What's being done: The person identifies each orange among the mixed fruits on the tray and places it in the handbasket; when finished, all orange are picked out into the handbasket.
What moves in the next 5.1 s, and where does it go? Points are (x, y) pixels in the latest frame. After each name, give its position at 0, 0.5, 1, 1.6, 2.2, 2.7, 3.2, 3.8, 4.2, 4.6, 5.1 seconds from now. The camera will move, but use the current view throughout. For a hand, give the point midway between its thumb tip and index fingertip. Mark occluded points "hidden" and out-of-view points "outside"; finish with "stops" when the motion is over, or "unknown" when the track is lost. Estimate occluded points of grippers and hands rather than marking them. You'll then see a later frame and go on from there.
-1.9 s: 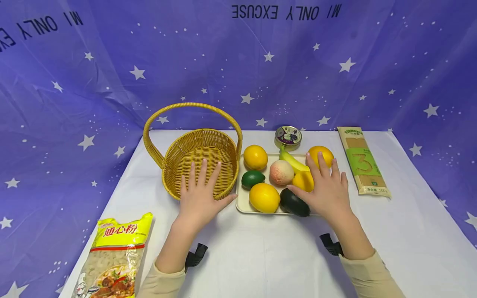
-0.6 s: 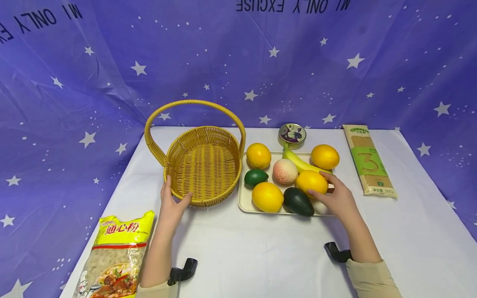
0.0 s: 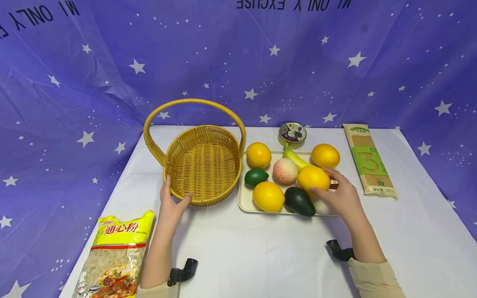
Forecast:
oval yellow-orange citrus fruit: (314, 180) (294, 173) (242, 178) (202, 180) (198, 186) (199, 187) (203, 185) stops
right hand: (317, 178) (297, 172) (243, 177) (202, 177) (195, 186) (197, 186) (218, 161) (303, 133) (339, 133) (335, 148) (330, 151)

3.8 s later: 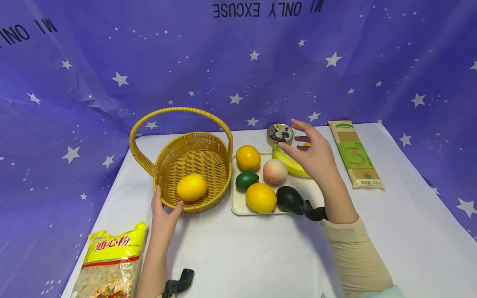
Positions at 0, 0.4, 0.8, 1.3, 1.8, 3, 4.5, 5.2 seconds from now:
round orange: (311, 155) (311, 155) (311, 155) (312, 154) (313, 154) (257, 147) (173, 168) (174, 174)
right hand: (284, 133) (320, 131) (320, 145) (315, 149) (316, 150) (259, 145) (170, 165) (170, 171)

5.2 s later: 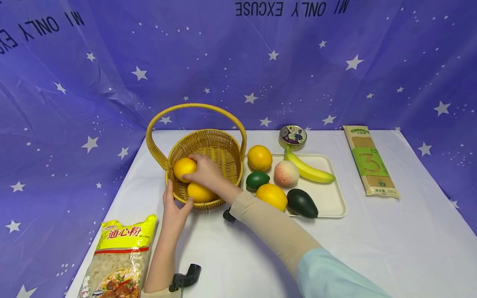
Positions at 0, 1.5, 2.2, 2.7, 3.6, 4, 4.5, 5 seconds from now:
oval yellow-orange citrus fruit: (271, 198) (271, 198) (271, 198) (270, 199) (262, 190) (234, 171) (220, 167) (222, 172)
right hand: (183, 166) (234, 152) (266, 185) (263, 191) (255, 186) (226, 168) (212, 163) (214, 171)

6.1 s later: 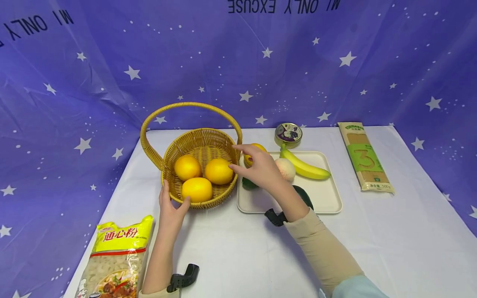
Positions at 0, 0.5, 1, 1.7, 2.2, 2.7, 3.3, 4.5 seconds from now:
round orange: (256, 155) (256, 155) (254, 156) (255, 154) (256, 152) (237, 154) (207, 149) (205, 154)
right hand: (229, 157) (251, 141) (249, 147) (251, 148) (252, 144) (232, 147) (203, 143) (199, 149)

